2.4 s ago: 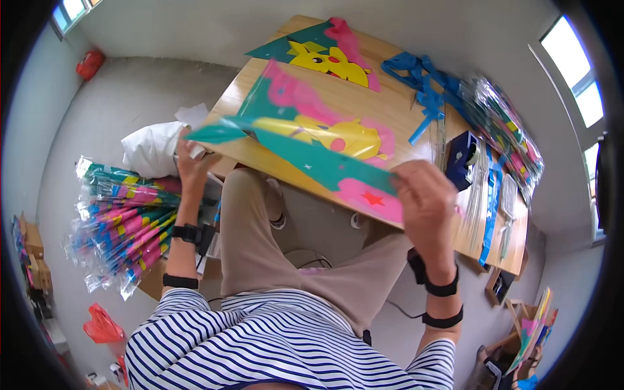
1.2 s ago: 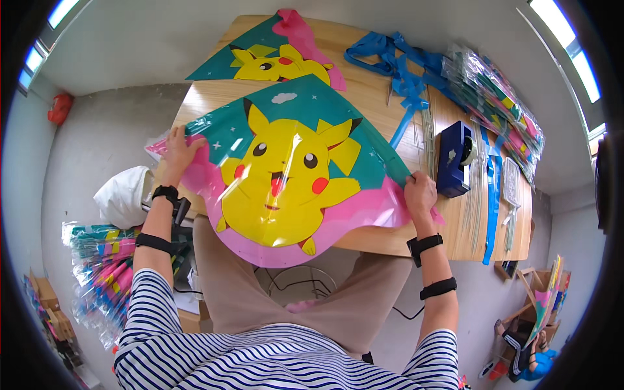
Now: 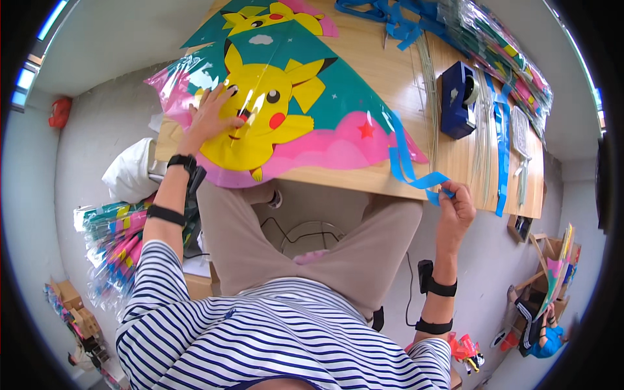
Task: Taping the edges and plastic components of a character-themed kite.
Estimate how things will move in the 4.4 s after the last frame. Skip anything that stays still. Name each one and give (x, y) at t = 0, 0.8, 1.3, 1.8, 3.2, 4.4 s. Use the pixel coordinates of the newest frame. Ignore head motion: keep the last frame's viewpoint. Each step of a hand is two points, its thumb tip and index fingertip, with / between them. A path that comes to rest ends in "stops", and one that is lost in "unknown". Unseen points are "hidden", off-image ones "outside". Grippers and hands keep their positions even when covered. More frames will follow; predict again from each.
Pikachu kite sheet: (268, 107) (261, 125) (261, 125) (258, 109) (265, 113) (265, 113)
blue ribbon strip: (409, 175) (388, 233) (382, 249) (369, 226) (381, 232) (386, 179)
left hand: (239, 123)/(231, 90) (325, 207)/(323, 208) (342, 220)/(338, 216) (269, 143)/(247, 116) (379, 208)/(389, 190) (374, 210)/(387, 190)
right hand: (442, 195)/(443, 188) (413, 244)/(410, 237) (402, 242)/(403, 229) (373, 195)/(369, 197) (388, 198)/(384, 198) (472, 109)/(471, 113)

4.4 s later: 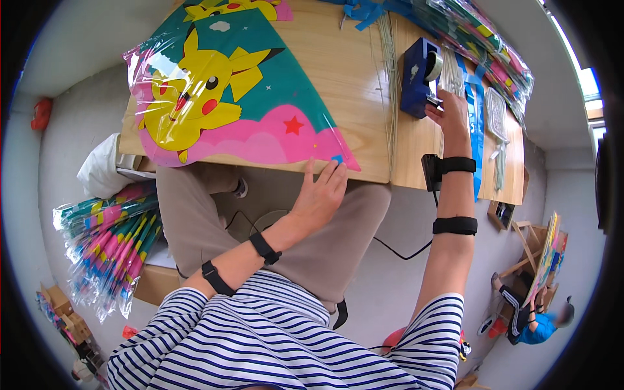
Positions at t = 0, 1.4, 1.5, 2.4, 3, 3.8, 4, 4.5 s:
blue ribbon strip: (337, 160) (337, 160) (338, 160) (332, 161) (334, 163) (305, 178) stops
left hand: (330, 195)/(343, 173) (329, 196)/(343, 174) (330, 196)/(343, 174) (333, 194)/(342, 175) (341, 190)/(345, 174) (343, 193)/(348, 176) stops
right hand: (439, 88)/(439, 92) (430, 108)/(429, 105) (432, 111)/(430, 108) (405, 109)/(405, 110) (343, 146)/(344, 146) (338, 147)/(336, 148) (336, 144)/(335, 145) (341, 141)/(353, 135)

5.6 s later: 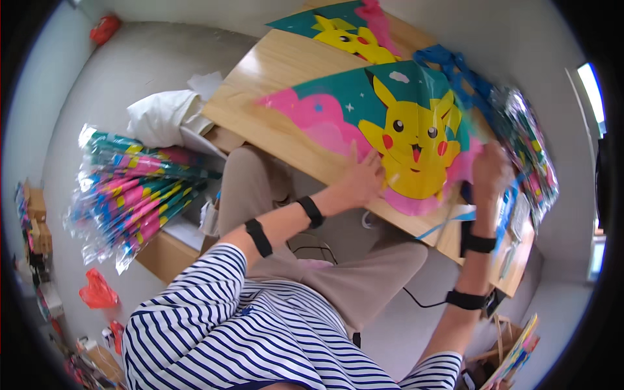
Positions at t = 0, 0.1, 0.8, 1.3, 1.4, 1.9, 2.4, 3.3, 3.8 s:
Pikachu kite sheet: (400, 132) (403, 134) (392, 145) stops
blue ribbon strip: hidden hidden (464, 102) (467, 108) (455, 116) (344, 213) (316, 230) (324, 202) (330, 188)
blue ribbon strip: hidden hidden hidden hidden (429, 133) (429, 133) (429, 133) (469, 91) hidden
left hand: (379, 192)/(382, 165) (396, 203)/(401, 179) (311, 196)/(319, 180) (330, 195)/(332, 179) (346, 187)/(347, 182) (336, 160)/(344, 168) (322, 224)/(323, 228) (321, 214)/(322, 220) (334, 194)/(340, 187)
right hand: (490, 168)/(493, 167) (444, 163)/(449, 162) (446, 112)/(451, 111) (477, 118)/(477, 114) (439, 145)/(442, 137) (348, 239)/(348, 223) (438, 147)/(445, 131) (470, 103)/(473, 104) (364, 178)/(351, 183)

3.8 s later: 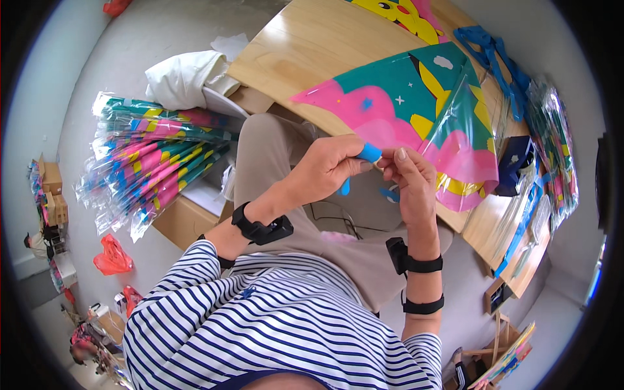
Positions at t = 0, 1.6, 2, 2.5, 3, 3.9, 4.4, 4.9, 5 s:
blue ribbon strip: (363, 158) (295, 166) (302, 161) (272, 158) (307, 110) (250, 142) stops
left hand: (368, 164)/(374, 157) (306, 161)/(309, 156) (279, 146)/(282, 144) (291, 131)/(293, 129) (301, 110)/(296, 113) (297, 108)/(293, 103) (303, 120)/(314, 105) stops
right hand: (400, 150)/(385, 154) (293, 175)/(292, 164) (314, 165)/(309, 162) (330, 163)/(331, 152) (325, 143)/(328, 118) (310, 136)/(315, 106) (311, 137)/(314, 109) (316, 135)/(321, 107) (318, 133)/(323, 107)

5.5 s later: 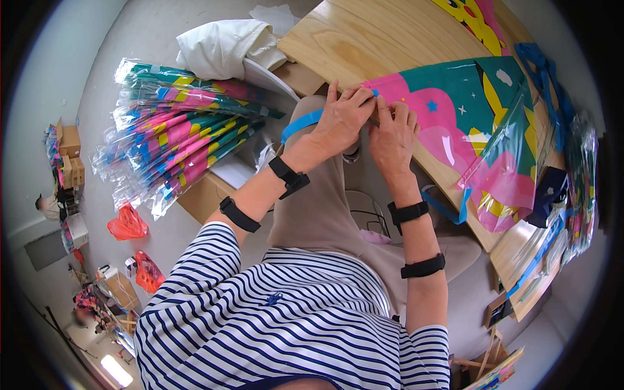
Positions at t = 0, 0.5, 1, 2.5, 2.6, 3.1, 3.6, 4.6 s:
blue ribbon strip: (302, 122) (302, 122) (300, 124) (308, 122) (299, 124) (329, 103) (362, 90) (363, 88)
left hand: (358, 116)/(375, 101) (355, 116)/(373, 102) (354, 116)/(370, 104) (358, 118)/(375, 104) (350, 116)/(368, 101) (340, 118)/(359, 97) stops
right hand: (373, 127)/(380, 98) (374, 121)/(378, 95) (377, 119)/(387, 90) (397, 123)/(407, 98) (436, 127)/(452, 109) (549, 216)/(546, 215) (546, 212)/(544, 211) (535, 219)/(529, 216)

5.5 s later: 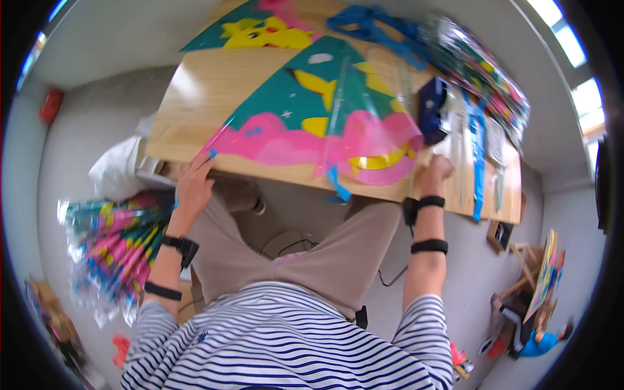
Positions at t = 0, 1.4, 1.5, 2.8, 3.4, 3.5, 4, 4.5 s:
Pikachu kite sheet: (320, 115) (320, 115) (320, 115) (320, 115) (320, 115) (320, 115) (315, 121) (290, 125)
blue ribbon strip: (211, 154) (190, 199) (190, 199) (193, 197) (189, 202) (195, 192) (194, 182) (194, 182)
left hand: (209, 182)/(212, 160) (225, 176)/(223, 164) (225, 177)/(223, 163) (225, 173)/(225, 162) (216, 183)/(212, 164) (211, 180)/(207, 162) (251, 161)/(246, 136) (219, 153)/(210, 134)
right hand: (448, 152)/(444, 152) (236, 144)/(239, 140) (235, 144)/(238, 139) (232, 143)/(245, 135) (225, 149)/(236, 142) (223, 149)/(235, 141) (353, 139)/(360, 130) (284, 159)/(294, 150)

